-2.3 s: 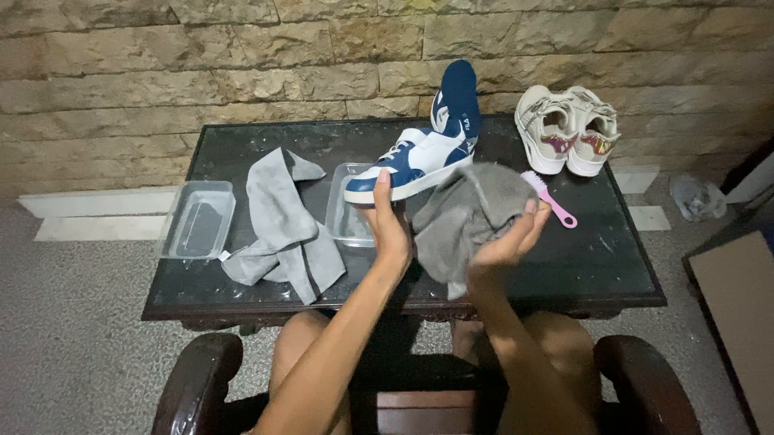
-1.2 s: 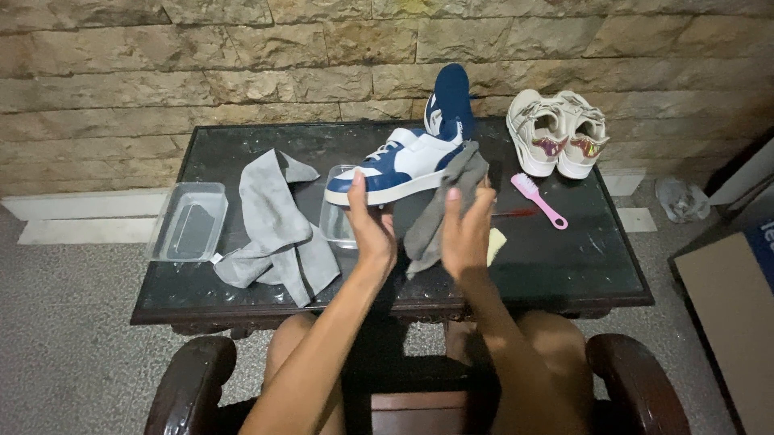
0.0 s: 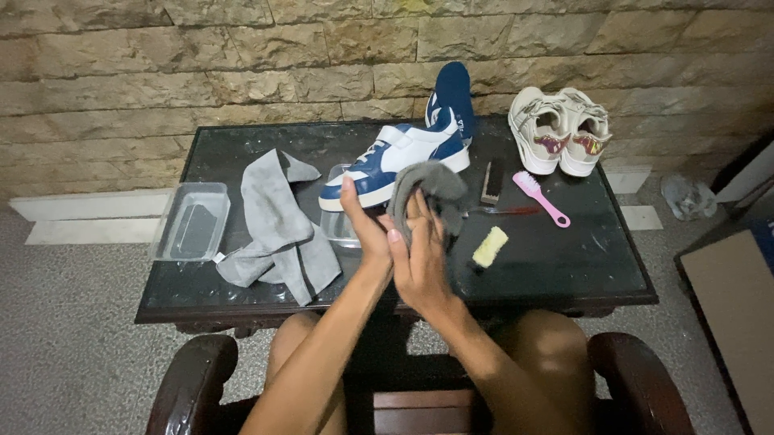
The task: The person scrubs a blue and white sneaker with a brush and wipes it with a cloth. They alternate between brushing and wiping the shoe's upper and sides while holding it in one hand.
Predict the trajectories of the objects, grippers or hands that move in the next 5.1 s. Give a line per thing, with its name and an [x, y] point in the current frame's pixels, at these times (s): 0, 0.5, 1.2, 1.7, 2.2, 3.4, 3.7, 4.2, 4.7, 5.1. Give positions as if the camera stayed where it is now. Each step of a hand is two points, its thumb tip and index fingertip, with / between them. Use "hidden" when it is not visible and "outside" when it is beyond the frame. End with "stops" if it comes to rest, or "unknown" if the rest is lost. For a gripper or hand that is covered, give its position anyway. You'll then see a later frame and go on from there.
blue and white sneaker: [395, 167] [387, 163] [384, 168] [388, 171] [407, 172] [401, 169] [398, 172] [388, 189] [385, 196] [381, 192]
dark gray cloth: [432, 199] [469, 215] [427, 195] [464, 215] [456, 211] [460, 219] [465, 222] [446, 225] [433, 236] [456, 219]
left hand: [343, 178]/[369, 166] [308, 176]/[342, 163] [315, 181]/[347, 163] [314, 182]/[343, 173] [333, 184]/[362, 172] [338, 166]/[363, 163] [331, 167]/[364, 163] [346, 160]/[376, 167] [348, 171]/[370, 173] [348, 171]/[376, 168]
right hand: [392, 233]/[397, 228] [472, 230]/[488, 211] [403, 216]/[414, 213] [461, 213]/[522, 159] [460, 212]/[514, 162] [476, 251]/[509, 214] [474, 249]/[504, 212] [473, 256]/[499, 219] [473, 269]/[496, 232] [429, 212]/[456, 167]

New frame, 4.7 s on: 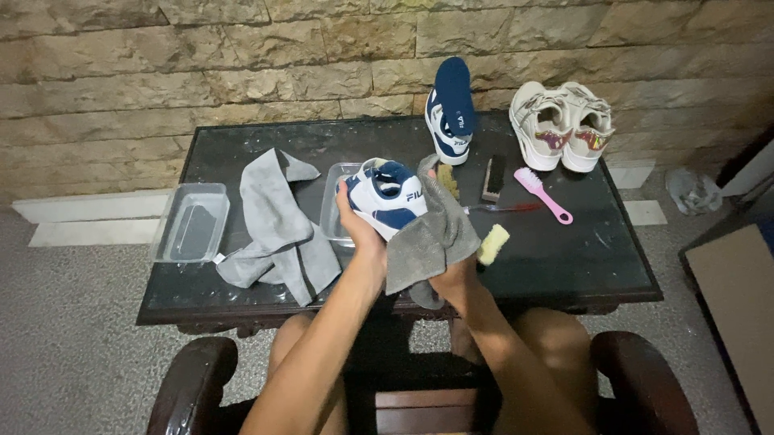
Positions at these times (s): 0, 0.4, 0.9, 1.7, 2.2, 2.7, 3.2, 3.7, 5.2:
blue and white sneaker: [383, 197] [379, 193] [378, 192] [369, 226] [423, 199] [425, 175] [418, 169] [380, 155] [348, 148]
dark gray cloth: [432, 238] [452, 224] [423, 241] [420, 273] stops
wooden brush with yellow bristles: [492, 245] [492, 245] [492, 245] [492, 245] [492, 245] [492, 245] [486, 250] [483, 218] [341, 219]
left hand: [344, 173]/[368, 174] [345, 173]/[374, 169] [334, 167]/[371, 163] [346, 168]/[395, 157] [326, 175]/[387, 155] [370, 171]/[374, 164] [357, 164]/[366, 162] [320, 159]/[331, 158] [295, 158]/[303, 154]
right hand: [474, 269]/[497, 232] [428, 213]/[454, 167] [412, 217]/[432, 172] [476, 182]/[441, 158] [510, 174]/[493, 156] [539, 161]/[499, 144] [486, 271]/[487, 231] [480, 230]/[496, 209] [371, 227]/[362, 214]

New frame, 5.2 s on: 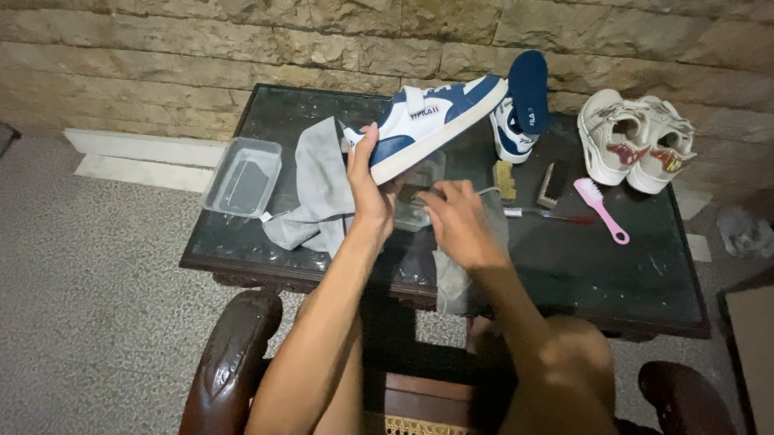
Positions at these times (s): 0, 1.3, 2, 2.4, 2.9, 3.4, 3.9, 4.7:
blue and white sneaker: [426, 124] [461, 140] [473, 150] [466, 150] [482, 160] [491, 158] stops
wooden brush with yellow bristles: [415, 195] [460, 193] [500, 194] [561, 179] [531, 203] [562, 190] [577, 186] [549, 201]
left hand: [374, 125]/[376, 124] [397, 135]/[396, 133] [410, 140]/[411, 138] [405, 137]/[405, 137] [444, 147]/[431, 148] [469, 152]/[451, 152] [467, 148]/[451, 151] [462, 146]/[446, 153]
right hand: [427, 209]/[419, 195] [459, 211]/[458, 194] [482, 197]/[505, 179] [586, 173]/[570, 173] [481, 200]/[490, 180] [509, 190]/[528, 164] [525, 184]/[542, 157] [494, 195]/[507, 173]

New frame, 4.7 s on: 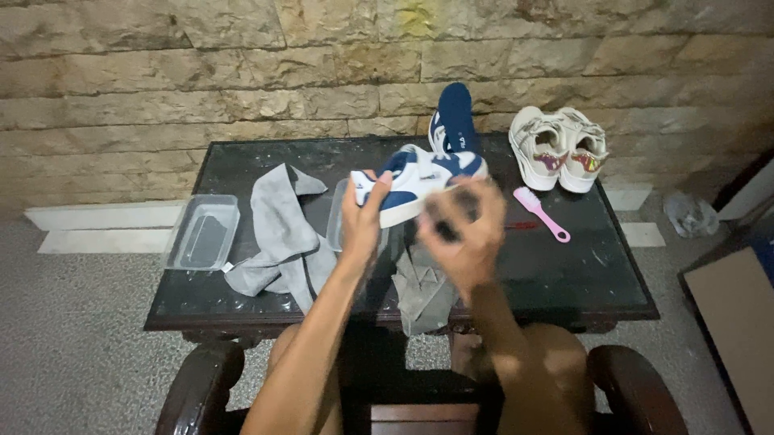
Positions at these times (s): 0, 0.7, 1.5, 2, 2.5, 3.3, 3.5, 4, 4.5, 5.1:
wooden brush with yellow bristles: [453, 215] [433, 228] [436, 225] [425, 235] [423, 232] [463, 201] [436, 220] [437, 215] [461, 203] [453, 214]
right hand: [425, 215]/[430, 195] [404, 232]/[408, 211] [409, 229]/[411, 211] [397, 241]/[399, 220] [398, 239]/[400, 218] [435, 197]/[447, 176] [408, 222]/[413, 202] [408, 216]/[412, 199] [434, 200]/[440, 181] [426, 215]/[432, 195]

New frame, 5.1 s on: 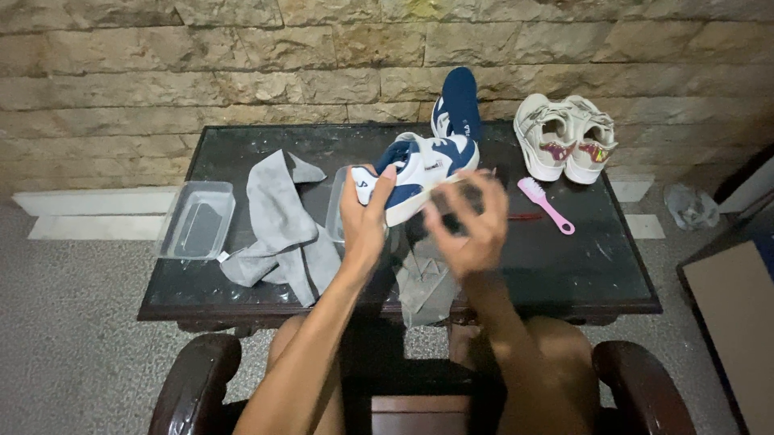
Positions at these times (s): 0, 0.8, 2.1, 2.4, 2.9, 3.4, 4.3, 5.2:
wooden brush with yellow bristles: [458, 204] [432, 220] [459, 201] [458, 207] [447, 209] [425, 218] [430, 220] [470, 196]
right hand: [431, 204]/[438, 184] [403, 225]/[407, 206] [433, 202]/[440, 181] [428, 210]/[435, 189] [420, 208]/[426, 190] [400, 224]/[404, 205] [403, 225]/[407, 205] [442, 187]/[455, 168]

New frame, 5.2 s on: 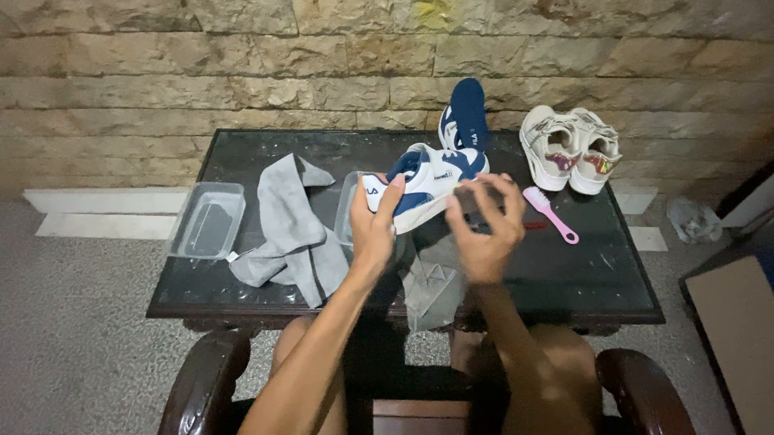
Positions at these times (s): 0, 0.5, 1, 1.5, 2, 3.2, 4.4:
blue and white sneaker: [428, 184] [417, 180] [415, 175] [412, 173] [412, 172] [406, 166] [421, 176]
dark gray cloth: [433, 278] [433, 278] [433, 278] [433, 278] [435, 261] hidden [503, 235]
wooden brush with yellow bristles: [479, 204] [496, 237] [510, 226] [508, 230] [510, 244] stops
left hand: [403, 180]/[394, 190] [379, 172]/[375, 182] [378, 172]/[375, 182] [374, 171]/[372, 180] [378, 167]/[374, 177] [382, 163]/[371, 172] [388, 174]/[382, 183]
right hand: [450, 195]/[464, 177] [525, 232]/[515, 230] [455, 233]/[468, 222] [444, 245]/[471, 226] [433, 270]/[434, 256] [435, 222]/[427, 230] [472, 201]/[474, 199]

